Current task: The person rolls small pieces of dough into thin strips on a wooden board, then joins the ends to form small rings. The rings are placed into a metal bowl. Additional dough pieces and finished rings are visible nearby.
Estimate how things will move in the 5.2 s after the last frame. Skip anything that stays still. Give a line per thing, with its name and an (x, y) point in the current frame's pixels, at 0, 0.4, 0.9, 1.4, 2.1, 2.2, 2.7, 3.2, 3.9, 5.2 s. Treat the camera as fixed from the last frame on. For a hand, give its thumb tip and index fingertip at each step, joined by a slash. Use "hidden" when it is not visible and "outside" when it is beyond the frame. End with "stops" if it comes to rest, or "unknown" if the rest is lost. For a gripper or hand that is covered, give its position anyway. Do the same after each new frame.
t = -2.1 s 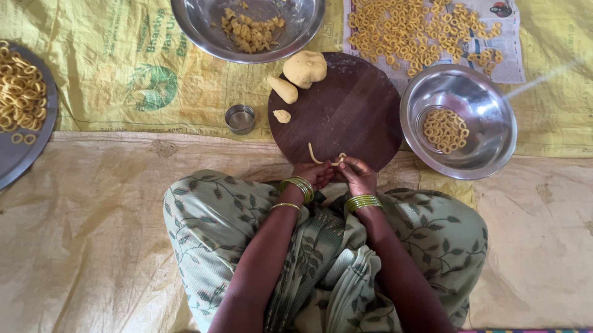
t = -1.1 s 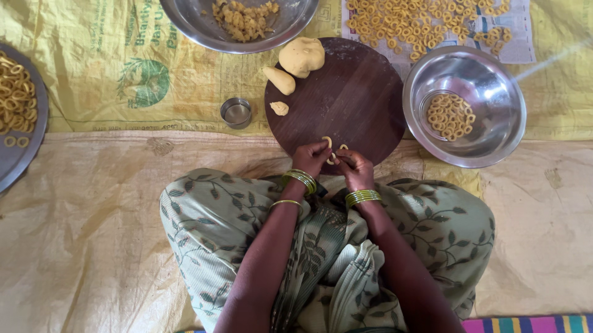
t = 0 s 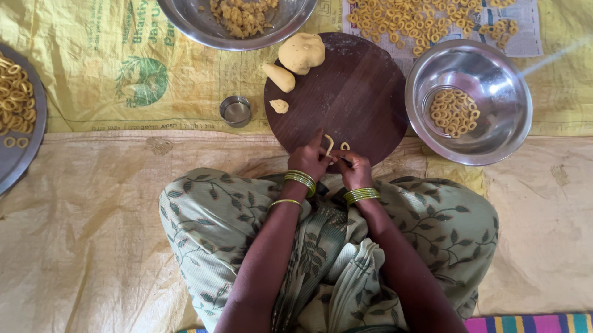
thin dough strip, curled into a ring: (331, 144) (326, 144) (320, 135) (315, 126) stops
small round dough ring: hidden hidden hidden (327, 149) (339, 158) (339, 160) (336, 159) (339, 159) (337, 159) (346, 133)
left hand: (330, 159)/(319, 127) (317, 162)/(318, 123) (317, 159)/(305, 118) (323, 151)/(301, 132) (332, 153)/(319, 140) (333, 155)/(319, 140) (332, 154)/(318, 137) (333, 156)/(317, 134) (333, 158)/(318, 130) (311, 140)/(289, 128)
right hand: (335, 157)/(332, 152) (328, 165)/(324, 149) (333, 160)/(326, 154) (347, 127)/(343, 118) (344, 160)/(342, 150) (342, 161)/(341, 150) (342, 163)/(342, 147) (343, 163)/(342, 152) (340, 162)/(339, 153) (350, 134)/(344, 130)

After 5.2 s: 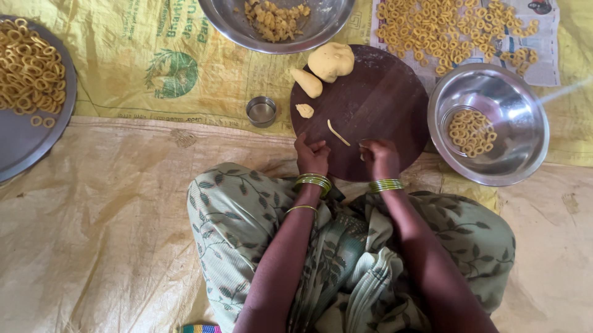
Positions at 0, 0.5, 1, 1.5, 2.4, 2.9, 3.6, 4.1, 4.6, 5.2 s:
thin dough strip, curled into a ring: (337, 134) (336, 139) (340, 156) (342, 168) (349, 170) (352, 171) stops
left hand: (326, 150)/(305, 136) (333, 157)/(335, 154) (335, 153)/(338, 151) (336, 158)/(337, 155) (342, 160)/(344, 156) (344, 160)/(341, 156) (342, 158)/(343, 156) (345, 161)/(345, 158) (347, 170)/(344, 163) (345, 168)/(344, 162)
right hand: (365, 146)/(360, 143) (349, 149)/(352, 146) (359, 170)/(361, 161) (351, 173)/(350, 168) (358, 168)/(361, 160) (357, 166)/(356, 165) (356, 167)/(353, 163) (353, 167)/(351, 163) (352, 170)/(352, 164) (356, 172)/(352, 163)

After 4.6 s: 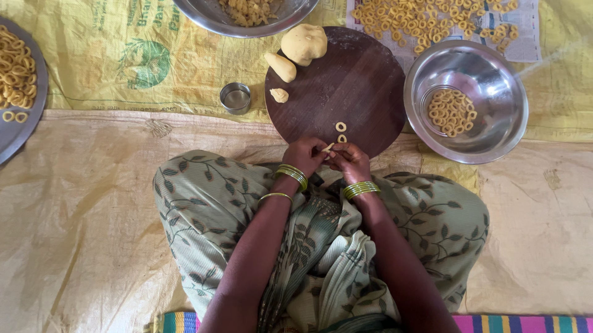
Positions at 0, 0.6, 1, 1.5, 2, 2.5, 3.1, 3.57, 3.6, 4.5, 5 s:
left hand: (327, 153)/(324, 146) (325, 151)/(324, 145) (320, 142)/(317, 138) (320, 146)/(317, 142) (326, 143)/(325, 141) stops
right hand: (333, 153)/(333, 148) (335, 155)/(329, 146) (337, 149)/(336, 139) (341, 132)/(342, 126) (335, 145)/(335, 138) (337, 147)/(335, 139) (335, 152)/(334, 142) (340, 148)/(334, 146) (341, 148)/(335, 146) (350, 143)/(343, 142) (349, 143)/(343, 142)

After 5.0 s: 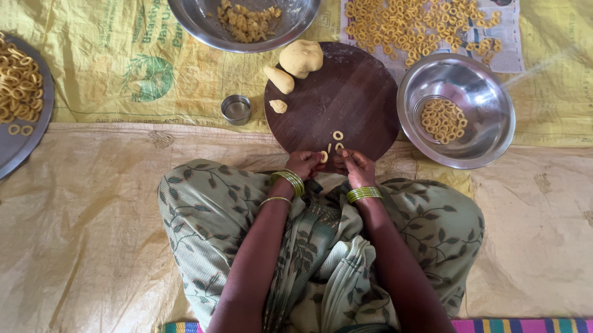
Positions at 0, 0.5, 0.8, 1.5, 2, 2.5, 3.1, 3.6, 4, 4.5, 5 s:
thin dough strip, curled into a ring: (323, 157) (323, 158) (321, 159) (323, 165) (359, 143) (346, 147) stops
left hand: (321, 153)/(325, 157) (321, 156)/(324, 155) (320, 158)/(320, 153) (323, 164)/(319, 157) (322, 160)/(321, 150) (315, 153)/(320, 147) (315, 155)/(319, 149) (318, 150)/(324, 155) (312, 146)/(311, 141) (277, 114)/(272, 105) (279, 111)/(286, 91)
right hand: (344, 152)/(339, 151) (342, 152)/(337, 152) (341, 153)/(337, 152) (330, 164)/(331, 158) (358, 143)/(361, 137) (350, 148)/(349, 141) (332, 152)/(333, 147) (327, 157)/(327, 149) (344, 164)/(344, 155) (349, 164)/(350, 156) (342, 164)/(343, 155)

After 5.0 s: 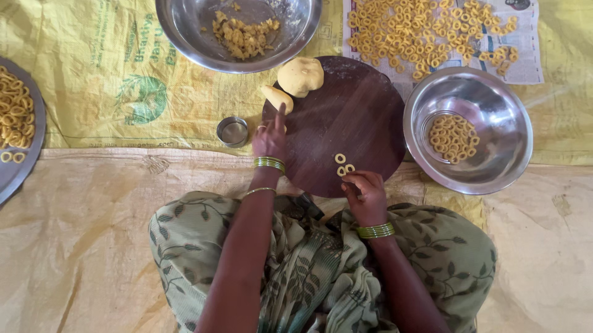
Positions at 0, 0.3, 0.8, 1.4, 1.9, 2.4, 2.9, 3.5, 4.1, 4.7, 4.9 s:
thin dough strip, curled into a ring: (349, 168) (349, 168) (349, 168) (349, 168) (349, 168) (349, 168) (349, 168) (349, 168) (349, 171) (453, 157) hidden
small lump of dough: (281, 130) (282, 129) (285, 129) (289, 132) (293, 133) hidden hidden hidden hidden hidden (323, 156)
left hand: (276, 124)/(282, 102) (280, 134)/(280, 108) (284, 137)/(280, 117) (294, 149)/(299, 129) (285, 150)/(284, 120) (306, 154)/(313, 133) (301, 163)/(311, 135) (327, 179)/(314, 141) (321, 174)/(311, 138) (335, 190)/(316, 146) (336, 190)/(318, 147)
right hand: (343, 186)/(344, 177) (346, 185)/(347, 176) (349, 188)/(349, 180) (345, 191)/(346, 182) (345, 190)/(346, 181) (344, 188)/(345, 180) (376, 181)/(378, 175) (361, 172)/(361, 164) (351, 173)/(352, 165) (453, 156)/(459, 150) (460, 158)/(460, 154)

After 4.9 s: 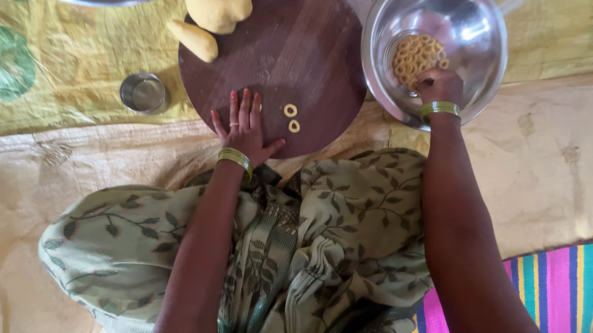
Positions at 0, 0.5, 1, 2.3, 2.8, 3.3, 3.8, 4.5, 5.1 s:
small round dough ring: (290, 110) (290, 110) (290, 110) (412, 69) hidden hidden hidden hidden hidden
small teardrop-shaped dough ring: (294, 126) (294, 126) (294, 126) (294, 126) (294, 126) (294, 126) (294, 126) (283, 129) (408, 67)
left hand: (284, 144)/(253, 93) (286, 145)/(254, 95) (286, 148)/(254, 97) (280, 160)/(252, 97) stops
right hand: (421, 81)/(420, 76) (418, 83)/(418, 81) (423, 73)/(419, 68) (414, 69)/(416, 62) (400, 77)/(405, 71) (406, 72)/(405, 66) (295, 118)/(289, 111) (289, 129)/(291, 127) (411, 64)/(414, 58)

